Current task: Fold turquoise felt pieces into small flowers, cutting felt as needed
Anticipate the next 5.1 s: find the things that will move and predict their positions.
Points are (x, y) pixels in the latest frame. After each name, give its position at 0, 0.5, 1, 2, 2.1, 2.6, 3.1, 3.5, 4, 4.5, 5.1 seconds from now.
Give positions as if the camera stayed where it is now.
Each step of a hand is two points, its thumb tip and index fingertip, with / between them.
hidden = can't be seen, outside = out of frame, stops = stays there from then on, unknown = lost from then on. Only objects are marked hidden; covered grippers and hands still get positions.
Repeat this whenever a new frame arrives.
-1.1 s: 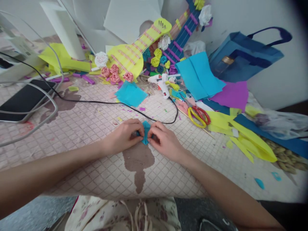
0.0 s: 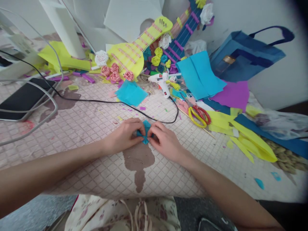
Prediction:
right hand: (151, 138)/(150, 139) (151, 138)/(150, 138) (151, 138)/(150, 138) (151, 138)/(151, 138) (150, 138)/(151, 138) (150, 138)/(151, 138) (151, 138)/(150, 139) (151, 138)/(149, 138) (148, 145)/(149, 139) stops

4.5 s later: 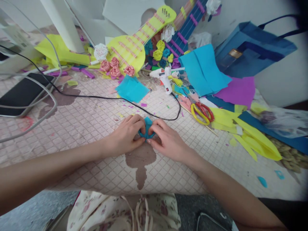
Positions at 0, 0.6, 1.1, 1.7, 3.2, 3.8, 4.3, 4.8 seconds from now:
left hand: (144, 137)/(143, 136) (144, 138)/(144, 134) (143, 134)/(143, 134) (142, 130)/(143, 132) (150, 132)/(144, 130) (150, 136)/(143, 127) (148, 121)/(144, 119) (154, 122)/(150, 120)
right hand: (150, 140)/(150, 137) (150, 141)/(150, 137) (150, 140)/(150, 137) (147, 141)/(150, 136) (157, 132)/(153, 131) (158, 120)/(158, 124) (158, 122)/(158, 123) (155, 124)/(160, 125)

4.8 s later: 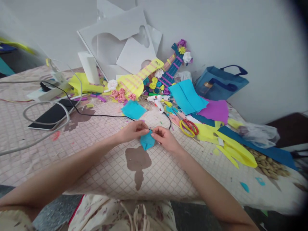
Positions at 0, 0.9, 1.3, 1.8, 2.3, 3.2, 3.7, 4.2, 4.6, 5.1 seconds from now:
left hand: (150, 133)/(147, 132) (147, 135)/(145, 137) (147, 140)/(146, 134) (144, 146)/(146, 134) (144, 147)/(146, 133) (142, 146)/(143, 146) (143, 146)/(144, 149) (143, 143)/(145, 146) (143, 144)/(146, 145) (142, 145)/(143, 147)
right hand: (151, 135)/(154, 136) (152, 138)/(154, 137) (153, 138)/(154, 136) (154, 144)/(153, 136) (154, 143)/(154, 137) (156, 148)/(154, 151) (156, 148)/(153, 148) (154, 149)/(150, 146) (157, 148)/(153, 146) (156, 146)/(153, 147)

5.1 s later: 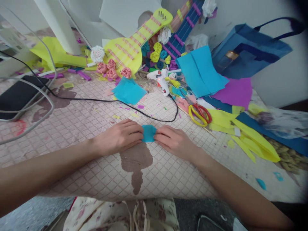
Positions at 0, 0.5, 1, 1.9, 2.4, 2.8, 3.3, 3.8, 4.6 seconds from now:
left hand: (140, 140)/(142, 141) (142, 139)/(142, 140) (139, 137)/(143, 136) (138, 137)/(139, 136) (139, 134)/(139, 137) (139, 134)/(139, 137) stops

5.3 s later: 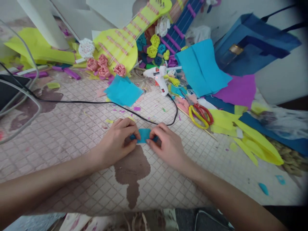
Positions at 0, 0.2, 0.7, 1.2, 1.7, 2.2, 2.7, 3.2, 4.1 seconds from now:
small folded turquoise felt piece: (143, 135) (145, 136) (144, 136) (146, 136) (146, 138) (148, 131) (147, 139) (150, 138) (151, 138)
left hand: (134, 139)/(139, 140) (142, 139)/(139, 140) (135, 137)/(134, 133) (146, 130)/(143, 126) (149, 130)/(146, 129) (149, 123)/(143, 126) (156, 131)/(152, 135) (156, 132)/(151, 134) (151, 129)/(146, 130)
right hand: (151, 141)/(152, 141) (155, 140)/(153, 139) (157, 141)/(155, 139) (163, 135)/(161, 133) (162, 134)/(159, 131) (159, 137)/(158, 128) (157, 136)/(160, 135) (155, 137)/(159, 138) (161, 133)/(159, 130)

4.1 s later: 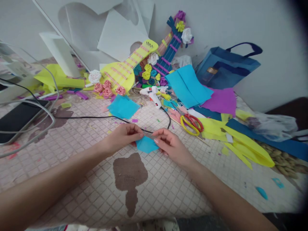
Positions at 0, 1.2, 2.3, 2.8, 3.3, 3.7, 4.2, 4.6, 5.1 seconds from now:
small folded turquoise felt piece: (147, 144) (140, 148) (140, 148) (142, 148) (140, 150) (137, 149) stops
left hand: (146, 136)/(142, 138) (130, 149)/(134, 150) (132, 149)/(136, 152) (137, 158)/(142, 159) (142, 149)/(139, 153) (125, 128)/(118, 141) (131, 132)/(134, 129) (140, 142)/(144, 143) (138, 141)/(135, 147)
right hand: (155, 139)/(154, 137) (150, 153)/(148, 154) (154, 154)/(148, 152) (156, 155)/(148, 151) (150, 160)/(142, 151) (164, 150)/(149, 135) (163, 141)/(160, 144) (154, 147)/(146, 145) (149, 158)/(140, 142)

